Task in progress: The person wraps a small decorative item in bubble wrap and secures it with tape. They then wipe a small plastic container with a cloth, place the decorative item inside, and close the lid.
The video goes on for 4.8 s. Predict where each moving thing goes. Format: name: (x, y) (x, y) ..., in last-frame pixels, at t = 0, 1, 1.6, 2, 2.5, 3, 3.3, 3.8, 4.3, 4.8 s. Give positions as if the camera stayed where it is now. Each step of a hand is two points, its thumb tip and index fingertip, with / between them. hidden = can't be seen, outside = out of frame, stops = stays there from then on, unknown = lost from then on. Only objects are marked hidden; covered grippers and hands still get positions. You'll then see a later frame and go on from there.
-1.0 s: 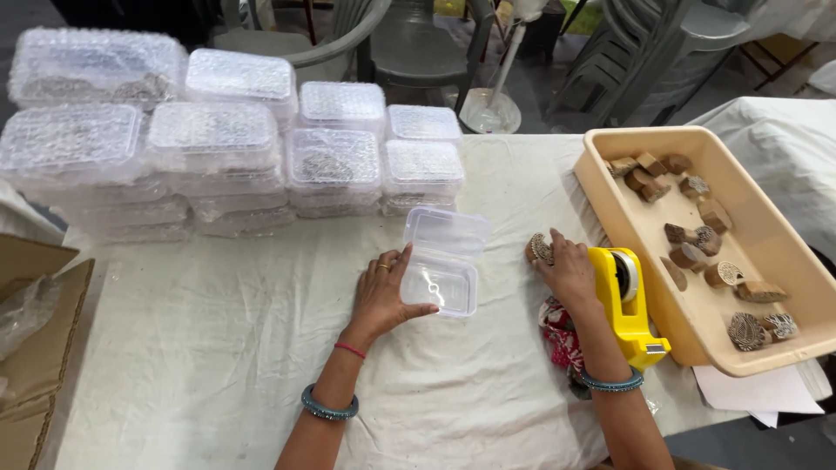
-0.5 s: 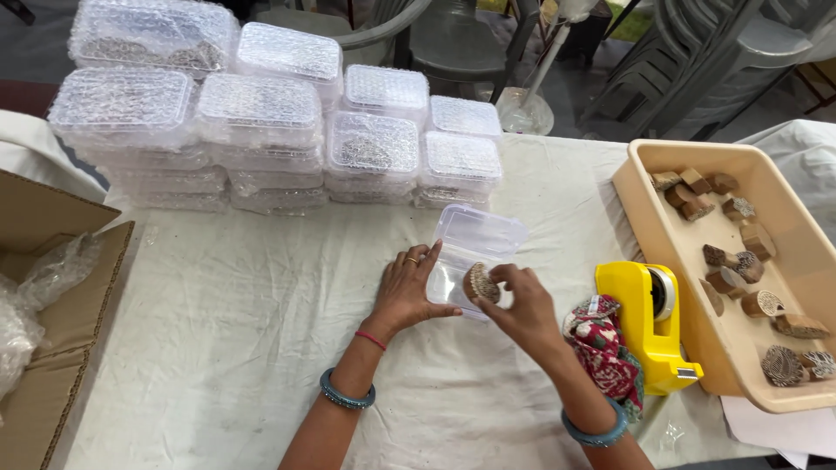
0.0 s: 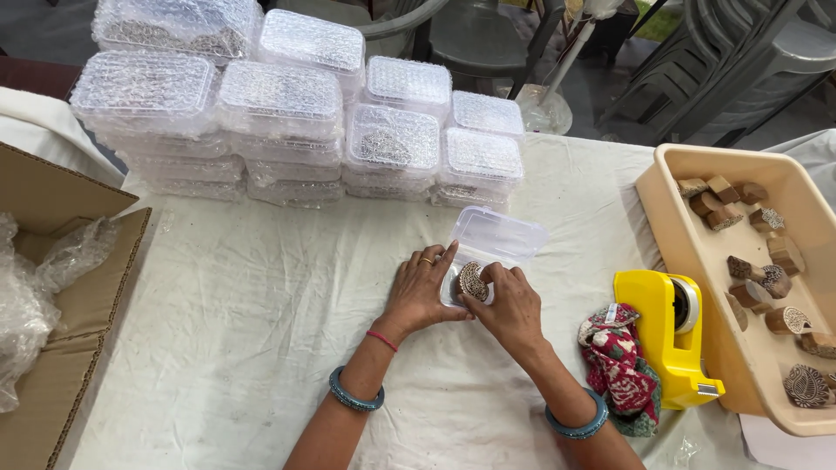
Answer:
carved wooden paisley stamp block: (472, 282) (458, 281) (457, 280) (452, 274) (452, 274) (453, 274) (470, 279) stops
left hand: (471, 323)/(453, 241) (469, 316)/(451, 243) (468, 311)/(445, 246) (469, 310)/(440, 244) (469, 313)/(442, 249) (463, 307)/(440, 242) (466, 314)/(440, 236) (470, 319)/(439, 229) (454, 285)/(447, 255) (463, 317)/(454, 241)
right hand: (464, 299)/(484, 282) (495, 289)/(505, 283) (527, 267)/(550, 245) (507, 272)/(537, 253) (492, 292)/(509, 282) (455, 290)/(469, 279) (468, 296)/(485, 283) (549, 266)/(556, 266) (497, 306)/(504, 262) (492, 327)/(514, 254)

